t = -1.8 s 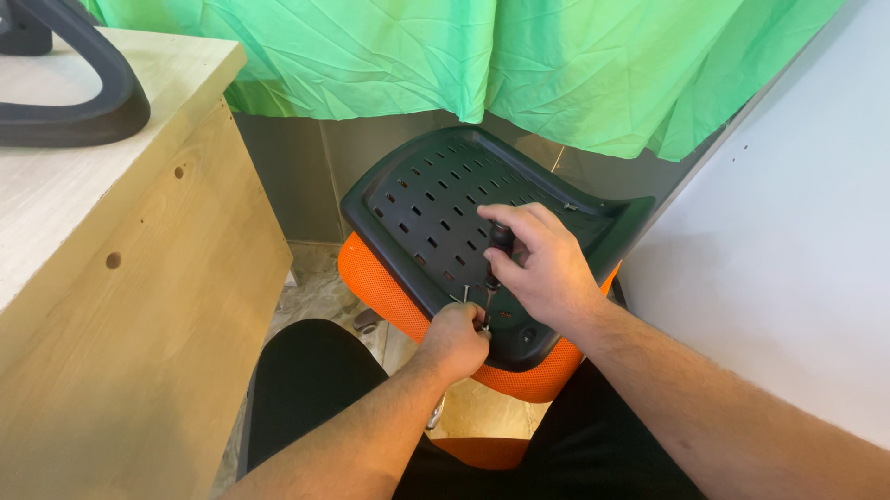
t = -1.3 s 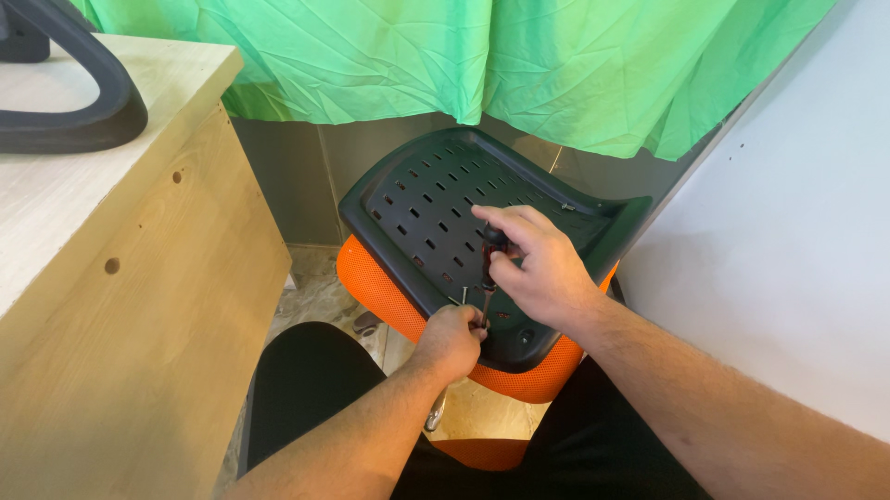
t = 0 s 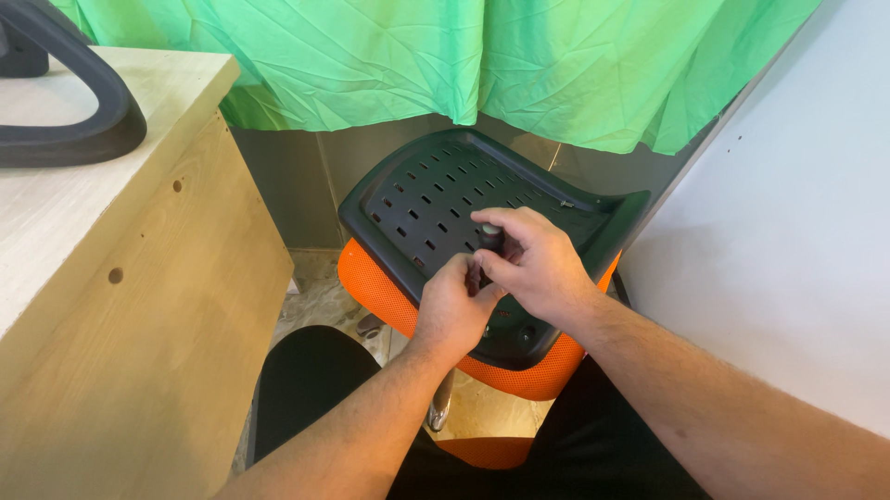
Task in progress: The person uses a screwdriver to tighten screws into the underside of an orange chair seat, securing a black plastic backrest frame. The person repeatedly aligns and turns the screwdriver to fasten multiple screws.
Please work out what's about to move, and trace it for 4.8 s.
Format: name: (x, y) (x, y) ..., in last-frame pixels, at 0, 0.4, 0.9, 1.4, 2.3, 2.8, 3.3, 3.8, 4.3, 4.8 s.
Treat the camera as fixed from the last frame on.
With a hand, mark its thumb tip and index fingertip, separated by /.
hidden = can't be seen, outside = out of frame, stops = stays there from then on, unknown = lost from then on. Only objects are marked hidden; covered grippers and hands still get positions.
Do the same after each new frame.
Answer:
red and black screwdriver: (484, 269) (494, 261) (500, 260) stops
left hand: (507, 286)/(483, 282) (503, 279)/(495, 262) (507, 276)/(498, 268) (510, 283)/(496, 266) (506, 281)/(499, 268) (517, 285)/(500, 270) (512, 284)/(500, 264) (513, 281)/(505, 264) (515, 284)/(499, 261) (524, 275)/(500, 244)
right hand: (486, 261)/(479, 221) (506, 235)/(492, 221) (508, 235)/(496, 231) (506, 235)/(500, 232) (507, 236)/(504, 228) (502, 235)/(500, 234) (522, 234)/(499, 229) (516, 237)/(495, 224) (506, 233)/(507, 228) (508, 237)/(507, 230)

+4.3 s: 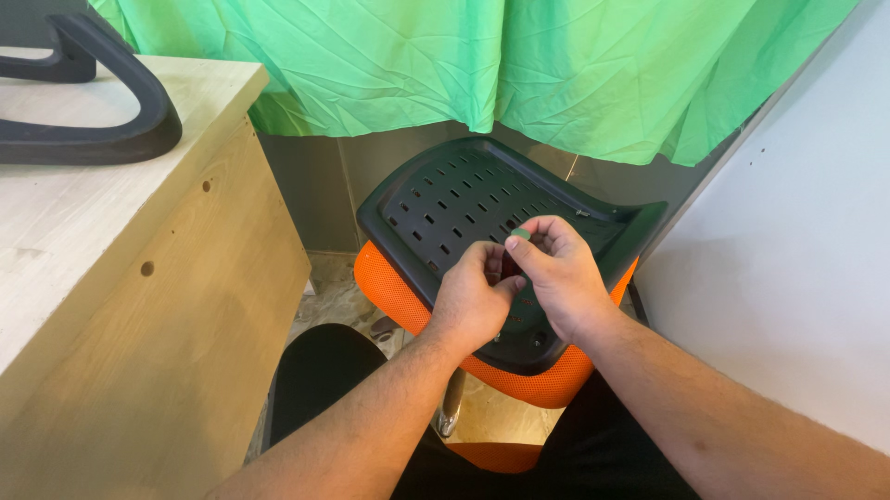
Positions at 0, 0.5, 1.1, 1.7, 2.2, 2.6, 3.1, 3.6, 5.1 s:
left hand: (521, 283)/(506, 260) (530, 274)/(507, 244) (520, 277)/(500, 247) (520, 285)/(501, 248) (519, 286)/(500, 250) (513, 282)/(501, 247) (518, 290)/(494, 251) (522, 286)/(500, 244) (490, 337)/(486, 330)
right hand: (512, 233)/(514, 229) (514, 237)/(514, 230) (508, 238)/(511, 229) (510, 238)/(510, 233) (509, 243)/(512, 233) (518, 246)/(509, 224) (510, 250)/(513, 240) (512, 246)/(505, 230) (522, 270)/(497, 223)

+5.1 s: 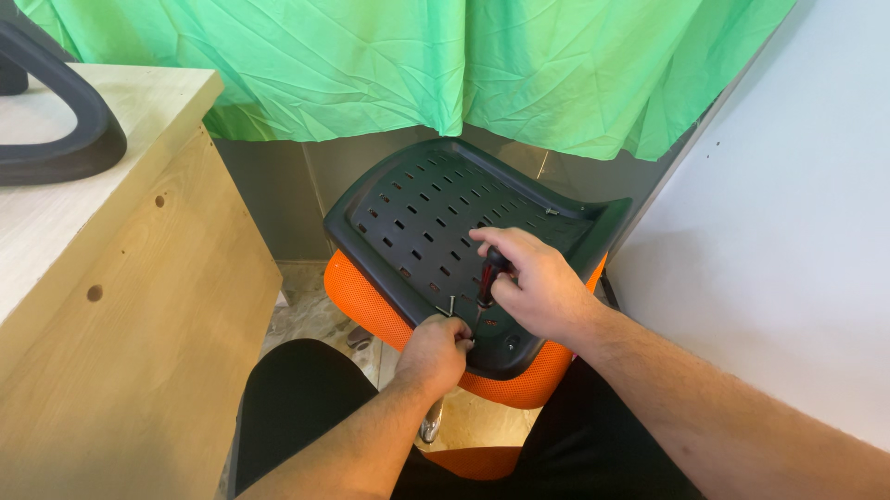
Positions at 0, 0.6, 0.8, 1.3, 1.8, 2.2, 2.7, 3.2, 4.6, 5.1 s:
left hand: (471, 345)/(466, 337) (470, 344)/(469, 335) (471, 344)/(467, 335) (469, 342)/(469, 335) (467, 340)/(470, 332) (467, 341)/(470, 332) (490, 291)/(481, 274) (490, 291)/(479, 275) (493, 284)/(468, 246) (499, 278)/(462, 231)
right hand: (498, 278)/(471, 231) (488, 279)/(479, 237) (498, 274)/(474, 228) (493, 272)/(474, 225) (491, 278)/(481, 244) (484, 277)/(472, 239) (485, 266)/(476, 238) (487, 257)/(483, 245) (484, 253)/(485, 245) (486, 249)/(488, 244)

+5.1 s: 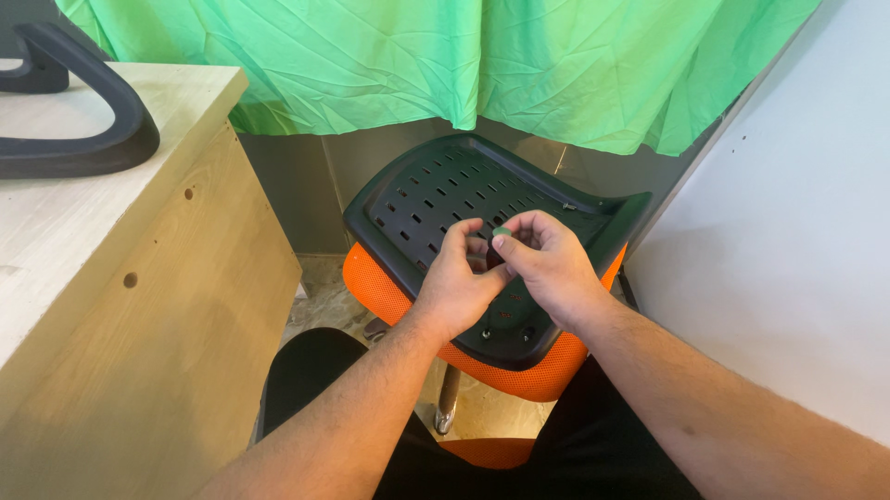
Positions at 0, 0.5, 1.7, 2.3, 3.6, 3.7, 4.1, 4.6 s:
left hand: (512, 268)/(476, 222) (501, 263)/(488, 226) (500, 271)/(489, 233) (505, 270)/(492, 237) (480, 330)/(475, 324) (481, 330)/(477, 324) (486, 328)/(482, 313) (497, 278)/(496, 270)
right hand: (499, 239)/(501, 234) (504, 236)/(491, 227) (503, 236)/(490, 229) (505, 241)/(490, 228) (491, 263)/(484, 227) (491, 265)/(486, 233) (489, 265)/(485, 235) (507, 247)/(491, 229)

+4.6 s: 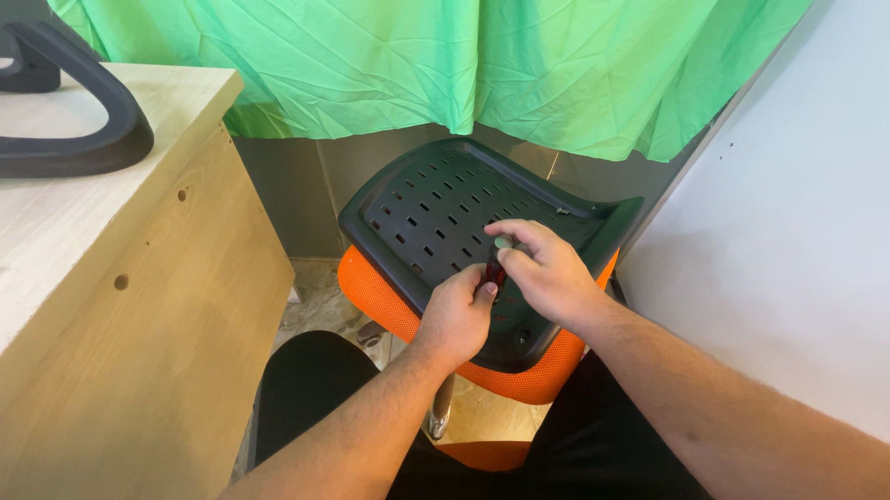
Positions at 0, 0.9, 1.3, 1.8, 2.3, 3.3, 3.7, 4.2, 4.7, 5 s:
left hand: (496, 283)/(496, 275) (503, 278)/(485, 245) (507, 281)/(486, 240) (504, 277)/(485, 239) (510, 283)/(487, 249) (508, 279)/(492, 249) (505, 277)/(487, 242) (510, 288)/(482, 246) (507, 286)/(489, 250) (500, 303)/(490, 274)

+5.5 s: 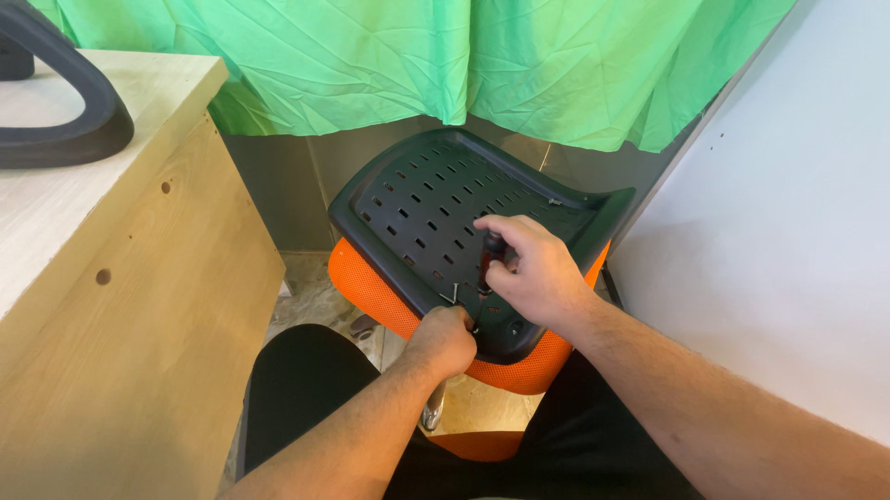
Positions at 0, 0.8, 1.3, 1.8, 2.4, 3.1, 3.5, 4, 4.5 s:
red and black screwdriver: (488, 267) (492, 271) (482, 265) (489, 271) (492, 267) (493, 264) (536, 251) (561, 256) (581, 246)
left hand: (458, 338)/(470, 327) (482, 334)/(474, 330) (489, 278)/(486, 260) (502, 289)/(483, 256) (506, 284)/(473, 232) (499, 278)/(485, 246) (486, 280)/(491, 260) (512, 305)/(518, 276) (529, 290)/(524, 270)
right hand: (493, 267)/(480, 225) (485, 267)/(485, 240) (497, 251)/(481, 216) (487, 251)/(497, 236) (496, 246)/(502, 234) (490, 257)/(501, 240) (522, 262)/(540, 244) (550, 265)/(566, 247) (573, 251)/(590, 238)

